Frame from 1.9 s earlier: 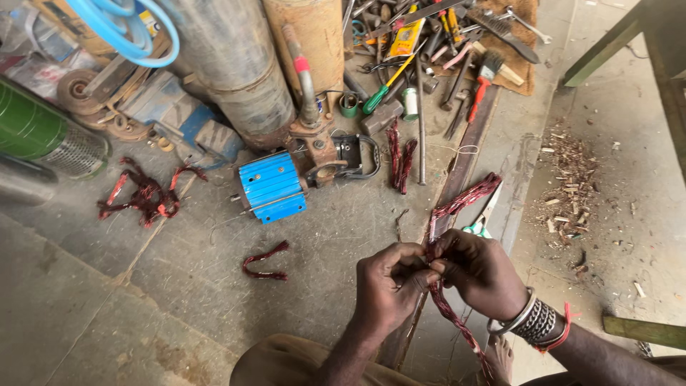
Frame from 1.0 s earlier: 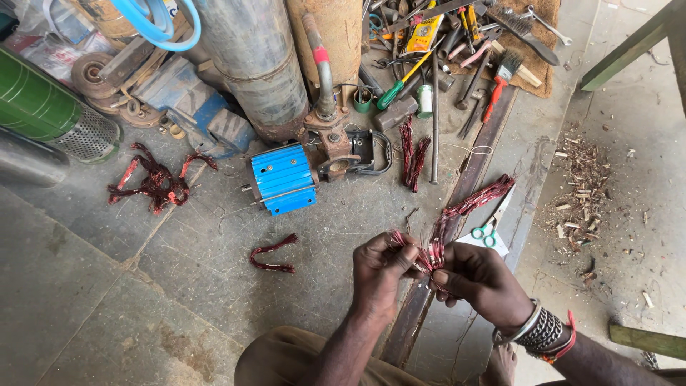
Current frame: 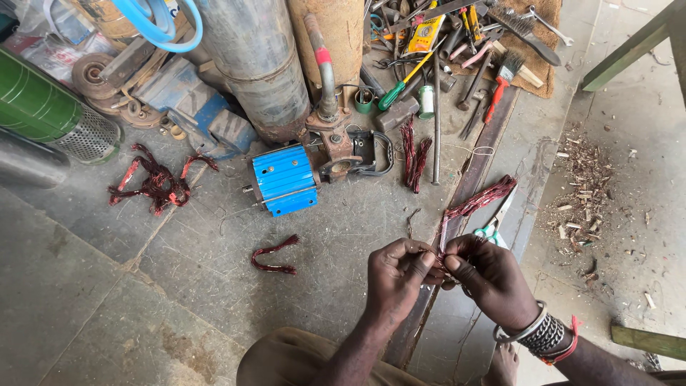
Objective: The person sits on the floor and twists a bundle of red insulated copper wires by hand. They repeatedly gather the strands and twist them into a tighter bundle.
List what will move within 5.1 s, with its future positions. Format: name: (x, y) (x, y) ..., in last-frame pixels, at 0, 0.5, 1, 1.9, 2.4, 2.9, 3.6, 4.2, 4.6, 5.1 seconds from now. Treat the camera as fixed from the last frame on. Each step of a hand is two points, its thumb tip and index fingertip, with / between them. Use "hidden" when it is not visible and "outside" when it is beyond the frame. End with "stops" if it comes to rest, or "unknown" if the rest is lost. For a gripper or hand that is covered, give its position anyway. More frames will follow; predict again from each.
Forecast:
bundle of red copper wires: (442, 268) (438, 261) (436, 262) (440, 264) (439, 264) (446, 286) (440, 256) (436, 287) (438, 263) (447, 296)
left hand: (430, 254)/(434, 253) (430, 255)/(431, 252) (425, 255)/(430, 253) (434, 260)/(434, 251) (432, 260)/(436, 252) (427, 253)/(434, 253) (445, 267)/(439, 268) (435, 252)/(434, 260) (442, 257)/(446, 258) (456, 277)/(458, 273)
right hand: (449, 261)/(444, 258) (440, 265)/(442, 257) (437, 266)/(443, 262) (444, 268)/(445, 261) (444, 269)/(445, 262) (445, 266)/(444, 264) (453, 255)/(445, 246) (509, 206)/(478, 209) (454, 257)/(448, 256) (449, 261)/(453, 256)

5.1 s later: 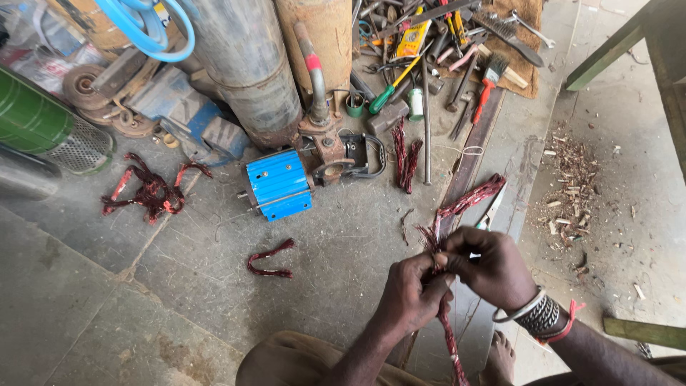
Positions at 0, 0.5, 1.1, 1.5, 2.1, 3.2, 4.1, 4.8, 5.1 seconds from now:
bundle of red copper wires: (442, 295) (444, 289) (439, 290) (435, 293) (425, 286) (410, 272) (423, 280) (412, 274) (402, 272)
left hand: (450, 276)/(451, 272) (443, 262)/(452, 257) (441, 258)/(444, 261) (448, 269)/(459, 269) (449, 272)/(449, 266) (399, 247)/(404, 236) (430, 263)/(418, 265) (412, 256)/(407, 242) (397, 248)/(391, 239)
right hand: (442, 260)/(445, 255) (466, 243)/(453, 239) (449, 254)/(448, 256) (446, 262)/(437, 257) (451, 259)/(440, 249) (477, 241)/(460, 214) (456, 244)/(446, 252) (445, 261)/(431, 243) (441, 258)/(427, 248)

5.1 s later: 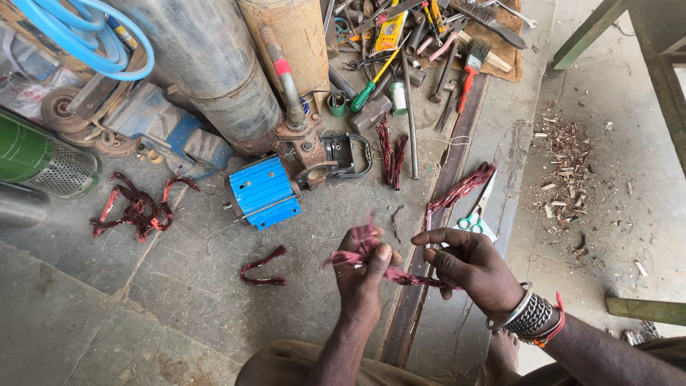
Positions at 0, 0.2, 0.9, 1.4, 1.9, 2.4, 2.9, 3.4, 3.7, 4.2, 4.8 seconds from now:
bundle of red copper wires: (391, 272) (388, 277) (398, 285) (401, 293) (402, 293) (396, 270) (395, 274) (404, 281) (398, 276) stops
left hand: (384, 249)/(379, 239) (388, 260)/(389, 251) (410, 259)/(407, 250) (419, 267)/(422, 262) (419, 265)/(421, 263) (393, 246)/(395, 231) (394, 251)/(396, 244) (413, 258)/(408, 255) (399, 250)/(397, 245) stops
right hand: (431, 255)/(416, 245) (434, 250)/(421, 241) (433, 254)/(421, 243) (432, 257)/(422, 249) (430, 262)/(423, 257) (450, 232)/(447, 244) (441, 250)/(434, 247) (426, 274)/(421, 271) (448, 246)/(449, 255) (417, 274)/(413, 267) (424, 263)/(424, 265)

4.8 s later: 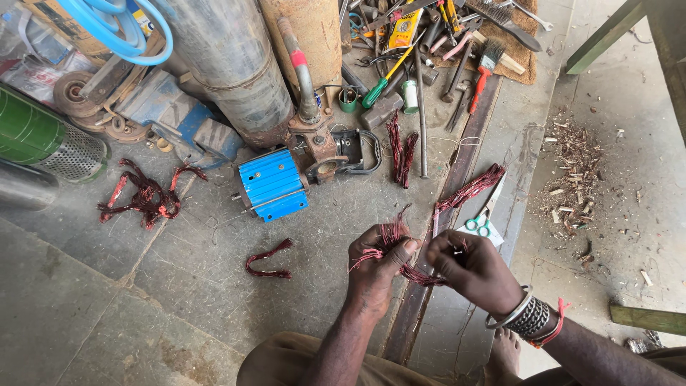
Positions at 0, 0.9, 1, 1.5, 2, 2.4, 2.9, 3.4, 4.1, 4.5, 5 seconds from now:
bundle of red copper wires: (407, 271) (405, 271) (406, 271) (409, 272) (412, 273) (415, 262) (423, 264) (418, 273) stops
left hand: (411, 244)/(409, 240) (406, 241)/(402, 234) (407, 241)/(403, 234) (413, 242)/(409, 240) (418, 246)/(414, 235) (410, 244)/(400, 215) (421, 256)/(412, 221) (420, 252)/(415, 249) stops
right hand: (431, 261)/(430, 263) (454, 250)/(453, 250) (452, 243)/(451, 245) (456, 242)/(448, 259) (443, 248)/(438, 258) (475, 216)/(464, 245) (479, 217)/(485, 236) (436, 271)/(437, 261) (440, 262)/(432, 256) (440, 261)/(433, 257) (446, 258)/(441, 254)

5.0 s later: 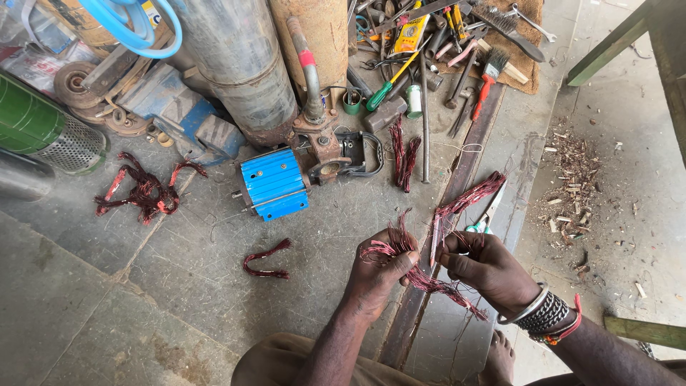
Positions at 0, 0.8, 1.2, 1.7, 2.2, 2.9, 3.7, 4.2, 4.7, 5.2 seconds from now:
right hand: (447, 262)/(441, 258) (452, 258)/(453, 256) (449, 264)/(444, 266) (437, 274)/(433, 266) (451, 255)/(447, 255) (434, 276)/(432, 268) (432, 273)/(429, 270) (430, 272)/(436, 277) (431, 272)/(431, 273) (448, 276)/(449, 265)

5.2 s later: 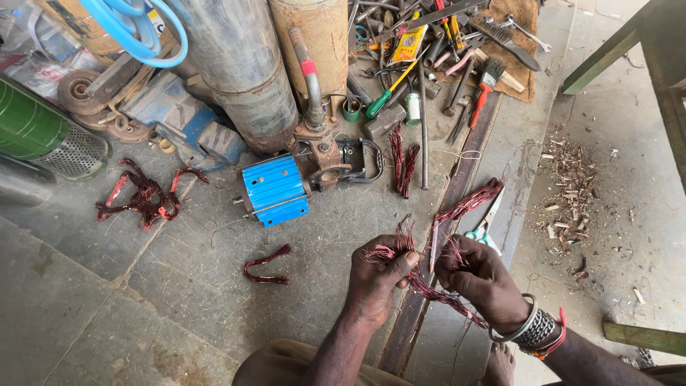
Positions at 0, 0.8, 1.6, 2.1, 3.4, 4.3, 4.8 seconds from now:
right hand: (447, 280)/(448, 269) (444, 268)/(444, 268) (431, 274)/(429, 272) (435, 276)/(432, 274) (458, 262)/(452, 261) (436, 274)/(427, 265) (431, 278)/(432, 277)

